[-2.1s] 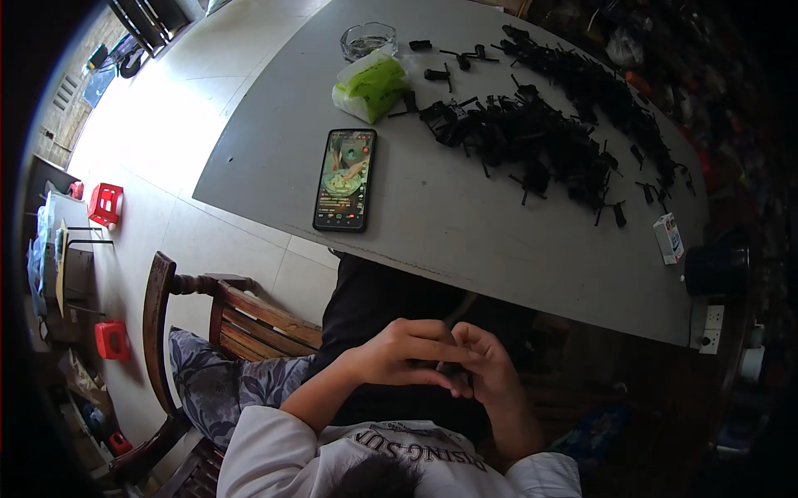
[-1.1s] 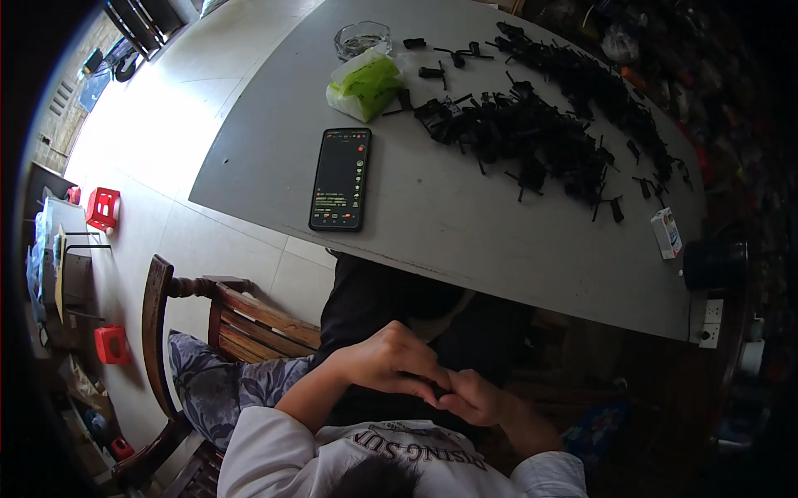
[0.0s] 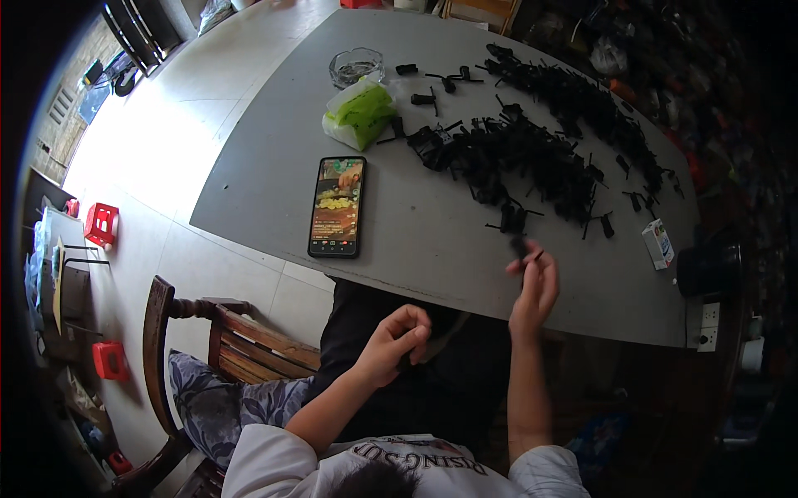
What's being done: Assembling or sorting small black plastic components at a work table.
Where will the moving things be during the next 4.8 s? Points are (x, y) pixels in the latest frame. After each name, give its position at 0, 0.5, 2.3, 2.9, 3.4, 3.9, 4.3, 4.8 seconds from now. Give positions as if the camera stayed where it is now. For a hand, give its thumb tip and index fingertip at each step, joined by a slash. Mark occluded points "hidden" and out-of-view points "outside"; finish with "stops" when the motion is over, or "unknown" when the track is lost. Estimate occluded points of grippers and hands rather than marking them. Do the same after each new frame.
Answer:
black plastic part with thin stems: (519, 248) (446, 359) (397, 349) hidden hidden hidden hidden hidden
black plastic part with thin stems: (510, 219) (510, 219) (504, 225) (499, 245) (459, 342) (464, 345) (469, 354) (450, 399)
left hand: (424, 327)/(426, 328) (443, 367)/(444, 351) (394, 319)/(406, 334) (440, 308)/(443, 290) (446, 341)/(451, 326) (454, 361)/(459, 342) (458, 369)/(461, 350) (439, 408)/(451, 391)
right hand: (527, 264)/(522, 261) (454, 362)/(456, 356) (496, 240)/(498, 224) (512, 256)/(510, 248) (474, 350)/(465, 339) (474, 339)/(473, 337) (499, 339)/(465, 341) (447, 407)/(435, 397)

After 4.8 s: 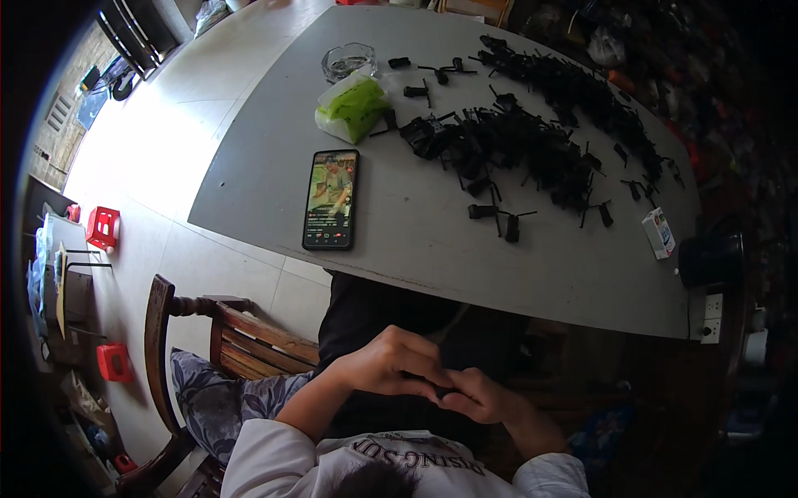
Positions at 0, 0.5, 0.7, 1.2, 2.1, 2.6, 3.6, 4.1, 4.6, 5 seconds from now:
black plastic part with thin stems: (512, 228) (514, 230) (531, 223) (459, 315) (469, 357) (463, 364) (460, 368) (454, 365) (441, 393) (443, 379)
left hand: (433, 401)/(445, 383) (442, 341)/(450, 324) (443, 340)/(449, 326) (442, 321)/(451, 313) (446, 362)/(453, 348) (445, 366)/(454, 353) (447, 364)/(460, 342) (451, 366)/(452, 346) (435, 391)/(449, 375) (429, 387)/(436, 365)
right hand: (442, 400)/(430, 390) (509, 230)/(523, 225) (526, 228)/(529, 228) (461, 320)/(461, 302) (502, 369)/(472, 349) (509, 378)/(477, 356) (468, 333)/(460, 335) (477, 338)/(456, 340) (441, 387)/(430, 384) (429, 380)/(421, 373)

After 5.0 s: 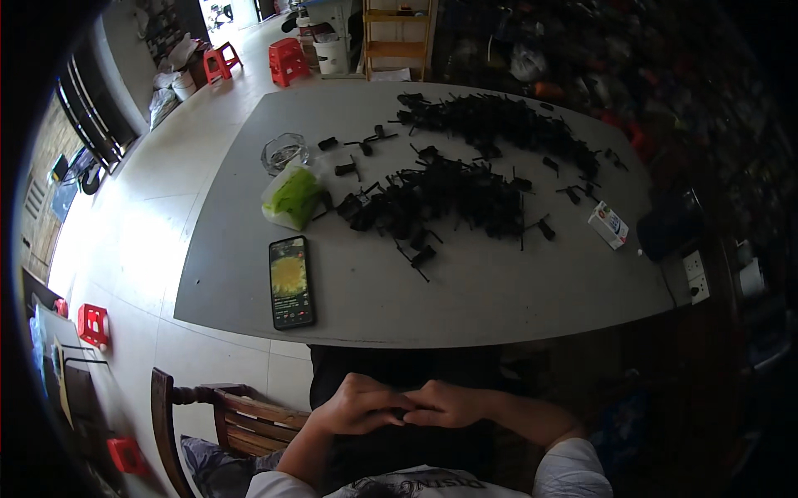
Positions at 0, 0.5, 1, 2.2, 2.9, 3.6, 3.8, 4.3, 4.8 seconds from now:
black plastic part with thin stems: (399, 413) (398, 412) (390, 307) hidden hidden hidden hidden hidden hidden
black plastic part with thin stems: (423, 256) (423, 256) (432, 260) (469, 260) (466, 260) (463, 278) (461, 303) (454, 313) (425, 266)
left hand: (406, 426)/(409, 407) (404, 420)/(404, 400) (379, 285)/(388, 298) (463, 262)/(470, 263) (462, 263)/(466, 252) (464, 288)/(461, 277) (466, 316)/(470, 307) (455, 327)/(464, 316) (432, 250)/(438, 256)
right hand: (406, 421)/(401, 417) (404, 415)/(402, 410) (412, 274)/(422, 264) (471, 263)/(468, 250) (483, 263)/(480, 255) (475, 267)/(465, 277) (472, 305)/(459, 313) (461, 320)/(453, 332) (487, 229)/(487, 217)

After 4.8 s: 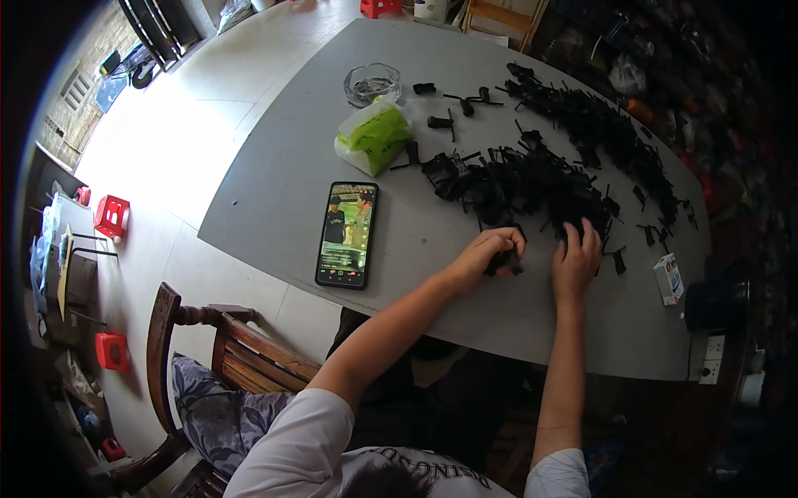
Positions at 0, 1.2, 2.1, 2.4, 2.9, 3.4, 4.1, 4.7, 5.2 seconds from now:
black plastic part with thin stems: (570, 229) (534, 264) (530, 262) (530, 280) (536, 270) (528, 273) (525, 270) (486, 247) hidden
black plastic part with thin stems: hidden (589, 279) (589, 279) (589, 279) (589, 279) (589, 279) (589, 279) (566, 268) (537, 269)
left hand: (514, 246)/(518, 254) (526, 267)/(533, 254) (533, 267)/(535, 265) (529, 262)/(530, 265) (531, 282)/(541, 262) (529, 289)/(530, 270) (528, 276)/(529, 269) (490, 216)/(491, 237) (505, 231)/(501, 234)
right hand: (567, 240)/(572, 227) (547, 266)/(544, 263) (536, 268)/(534, 266) (519, 272)/(535, 259) (559, 264)/(546, 264) (544, 266)/(533, 272) (537, 270)/(521, 272) (563, 272)/(570, 259) (532, 268)/(538, 263)

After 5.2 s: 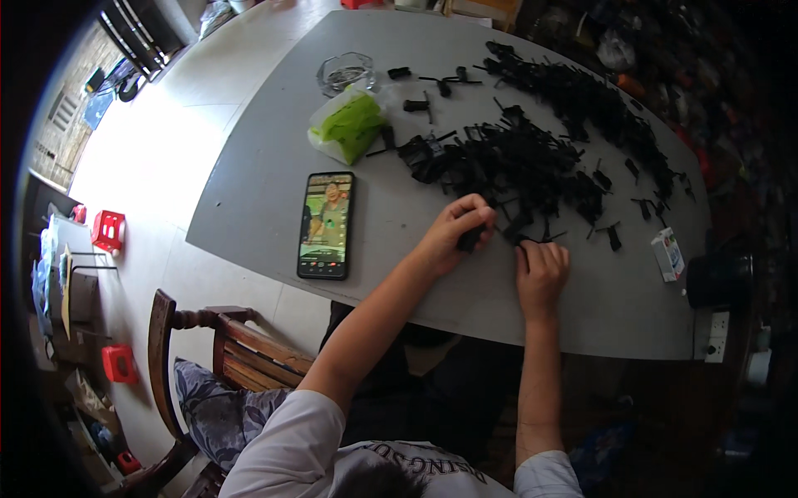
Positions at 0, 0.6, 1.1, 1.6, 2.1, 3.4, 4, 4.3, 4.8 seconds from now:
black plastic part with thin stems: (524, 249) (535, 269) (525, 248) (520, 251) (519, 243) (509, 259) (502, 258) (456, 217) hidden
black plastic part with thin stems: hidden hidden hidden hidden hidden (528, 241) (528, 241) (528, 241) (549, 244)
left hand: (487, 211)/(483, 215) (504, 232)/(509, 207) (511, 253)/(520, 240) (516, 256)/(522, 255) (516, 254)/(522, 245) (513, 272)/(511, 258) (505, 275)/(509, 260) (460, 192)/(471, 199) (503, 236)/(507, 220)
right hand: (521, 248)/(526, 243) (528, 256)/(530, 251) (548, 258)/(545, 248) (518, 257)/(523, 234) (521, 259)/(526, 245) (531, 254)/(504, 258) (511, 268)/(492, 262) (538, 250)/(536, 238) (545, 247)/(557, 230)

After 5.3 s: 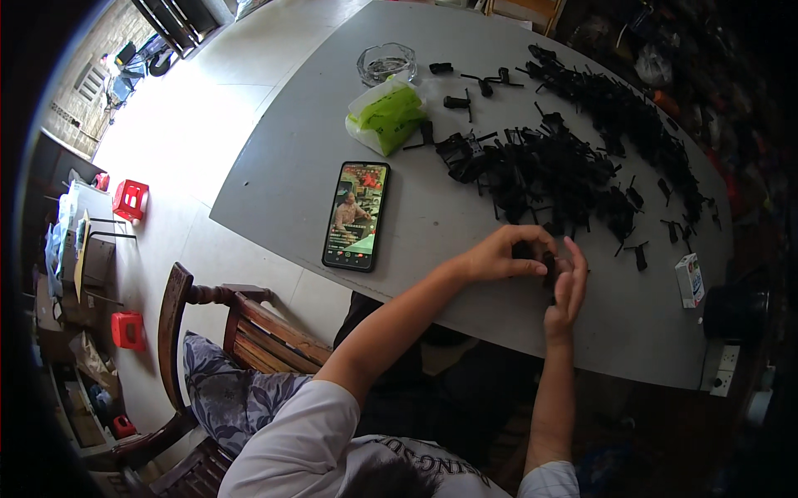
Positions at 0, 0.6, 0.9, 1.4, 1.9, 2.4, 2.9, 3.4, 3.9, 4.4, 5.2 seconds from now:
black plastic part with thin stems: (549, 268) (547, 270) (546, 267) (543, 259) (537, 277) (476, 377) (466, 394) (454, 388) (450, 398) (455, 387) (437, 394)
left hand: (544, 274)/(557, 252) (550, 286)/(559, 273) (551, 281)/(558, 271) (545, 261)/(551, 260) (537, 273)/(541, 270) (469, 381)/(479, 366) (449, 395)/(464, 374) (440, 391)/(455, 367) (441, 401)/(459, 383) (446, 395)/(458, 375) (425, 399)/(440, 377)
right hand: (561, 272)/(568, 241) (574, 263)/(568, 246) (570, 263)/(565, 245) (546, 266)/(557, 242) (533, 278)/(545, 262) (473, 382)/(487, 371) (458, 395)/(467, 384) (449, 394)/(458, 378) (456, 404)/(465, 395) (462, 388)/(467, 383) (458, 411)/(445, 391)

